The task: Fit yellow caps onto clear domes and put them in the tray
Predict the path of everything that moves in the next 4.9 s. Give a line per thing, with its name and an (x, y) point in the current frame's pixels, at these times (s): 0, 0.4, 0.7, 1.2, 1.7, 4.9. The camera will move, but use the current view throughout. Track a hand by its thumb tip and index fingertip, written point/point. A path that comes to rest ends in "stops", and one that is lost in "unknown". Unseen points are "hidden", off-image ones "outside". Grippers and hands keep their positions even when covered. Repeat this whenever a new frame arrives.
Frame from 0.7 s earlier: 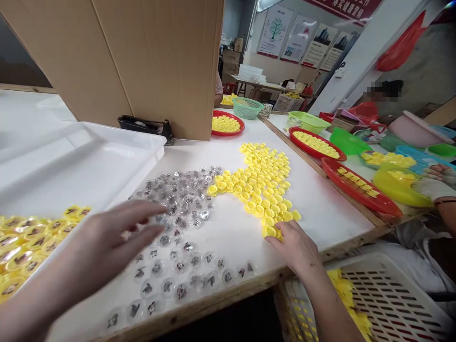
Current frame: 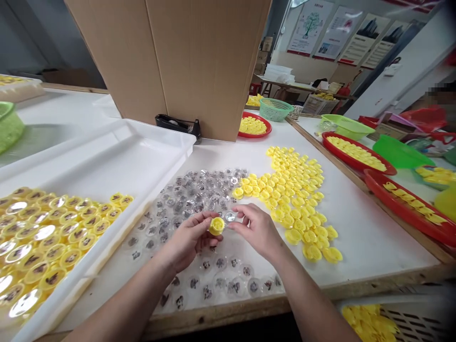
yellow cap: (217, 225) (212, 218) (224, 228) (222, 234) (223, 238) hidden
clear printed dome: (230, 217) (229, 222) (236, 230) (227, 232) (226, 237) hidden
left hand: (212, 220)/(218, 216) (205, 211)/(213, 208) (218, 226)/(224, 219) (223, 227)/(228, 225) (223, 229)/(229, 229) unknown
right hand: (229, 225)/(229, 212) (235, 224)/(232, 224) (240, 229)/(240, 219) (230, 236)/(223, 225) (231, 246)/(223, 233) unknown

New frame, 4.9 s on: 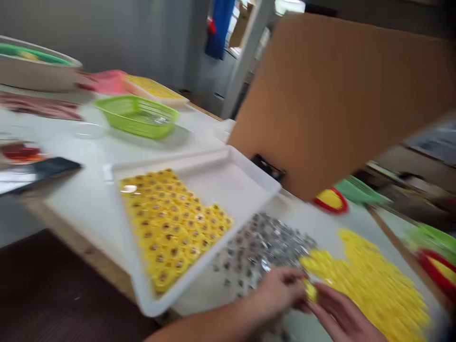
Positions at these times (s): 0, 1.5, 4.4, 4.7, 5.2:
yellow cap: hidden (307, 309) hidden (225, 207) (225, 207)
clear printed dome: hidden (309, 310) hidden (225, 207) (225, 207)
yellow cap: hidden hidden (363, 329) (358, 330) (329, 319)

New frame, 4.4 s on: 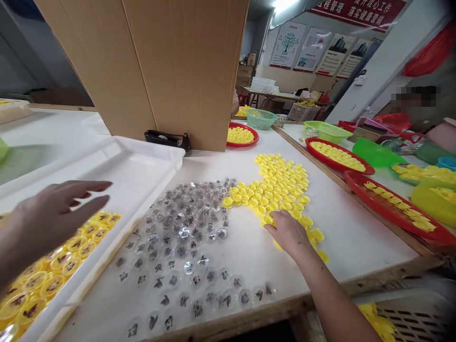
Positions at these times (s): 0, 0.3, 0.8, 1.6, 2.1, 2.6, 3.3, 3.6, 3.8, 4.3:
yellow cap: (268, 221) (265, 224) (244, 234) (202, 237) (198, 230) (206, 242) (205, 247) stops
clear printed dome: hidden hidden hidden hidden (221, 237) (219, 237) (209, 244) stops
left hand: (104, 197)/(104, 187) (200, 246)/(204, 237) (208, 247)/(214, 243) (198, 234)/(203, 229) (191, 229)/(198, 221) (202, 238)/(207, 231) (204, 237)/(207, 239) (205, 237)/(207, 238) (204, 239)/(205, 241) (202, 241)/(210, 236)
right hand: (271, 223)/(272, 221) (270, 225)/(268, 224) (250, 234)/(250, 238) (208, 239)/(212, 235) (225, 242)/(216, 233) (222, 239)/(219, 228) (210, 252)/(198, 239) (209, 252)/(200, 242) stops

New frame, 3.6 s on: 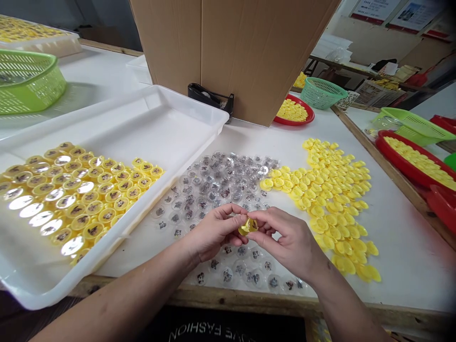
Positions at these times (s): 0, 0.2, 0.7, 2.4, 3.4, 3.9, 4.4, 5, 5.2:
yellow cap: (247, 226) (247, 229) (248, 225) (123, 155) (131, 159) stops
clear printed dome: (252, 225) (251, 228) (251, 225) (122, 153) (131, 158) stops
yellow cap: hidden hidden hidden hidden (333, 245) (325, 243) (262, 223) (248, 207) (250, 210)
left hand: (251, 216)/(248, 217) (252, 218)/(247, 219) (253, 221)/(254, 216) (132, 150)/(129, 149) (253, 231)/(251, 226) (264, 235)/(263, 234) (257, 212)/(260, 209) (244, 200)/(246, 198) (245, 203)/(248, 200)

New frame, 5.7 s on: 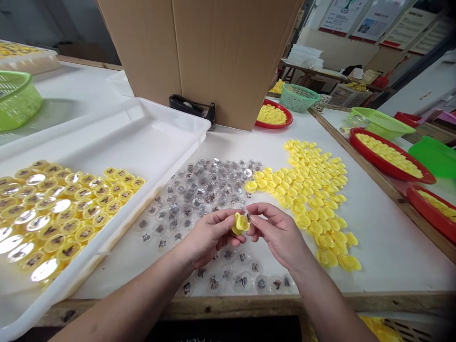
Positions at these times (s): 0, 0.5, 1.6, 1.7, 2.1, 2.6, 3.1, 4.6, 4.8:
yellow cap: (240, 223) (241, 228) (244, 230) (244, 230) (241, 227) (236, 229) (243, 227) (98, 167) (98, 167)
clear printed dome: (246, 219) (246, 226) (249, 229) (250, 230) (245, 228) (237, 229) (244, 224) (98, 166) (98, 166)
left hand: (237, 217)/(245, 214) (240, 220)/(245, 227) (246, 235)/(243, 223) (247, 235)/(243, 222) (250, 236)/(246, 221) (249, 240)/(247, 228) (248, 237)/(245, 224) (100, 164)/(106, 162) (101, 150)/(106, 148)
right hand: (252, 216)/(248, 212) (254, 233)/(240, 220) (249, 238)/(245, 220) (249, 238)/(244, 222) (249, 234)/(242, 223) (249, 234)/(237, 227) (246, 235)/(246, 227) unknown

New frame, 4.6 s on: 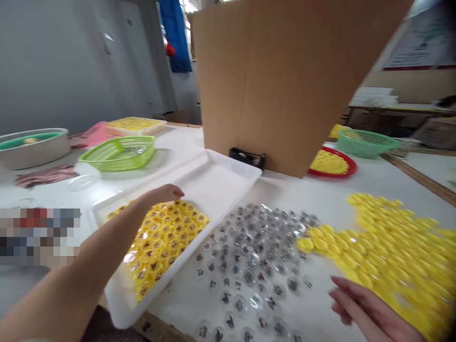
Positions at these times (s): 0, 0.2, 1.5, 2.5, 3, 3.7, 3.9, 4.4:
clear printed dome: (177, 199) (177, 200) (184, 205) stops
yellow cap: (305, 244) (305, 244) (270, 272) (273, 279) (284, 292) stops
clear printed dome: hidden hidden (317, 334) (317, 328) (291, 292) (289, 290) (288, 285) (287, 286)
left hand: (177, 198)/(180, 196) (182, 189)/(184, 187) (271, 268)/(273, 262) (275, 273)/(276, 266) (286, 285)/(288, 280) (293, 293)/(288, 275) (294, 295)/(289, 277) (293, 299)/(289, 283)

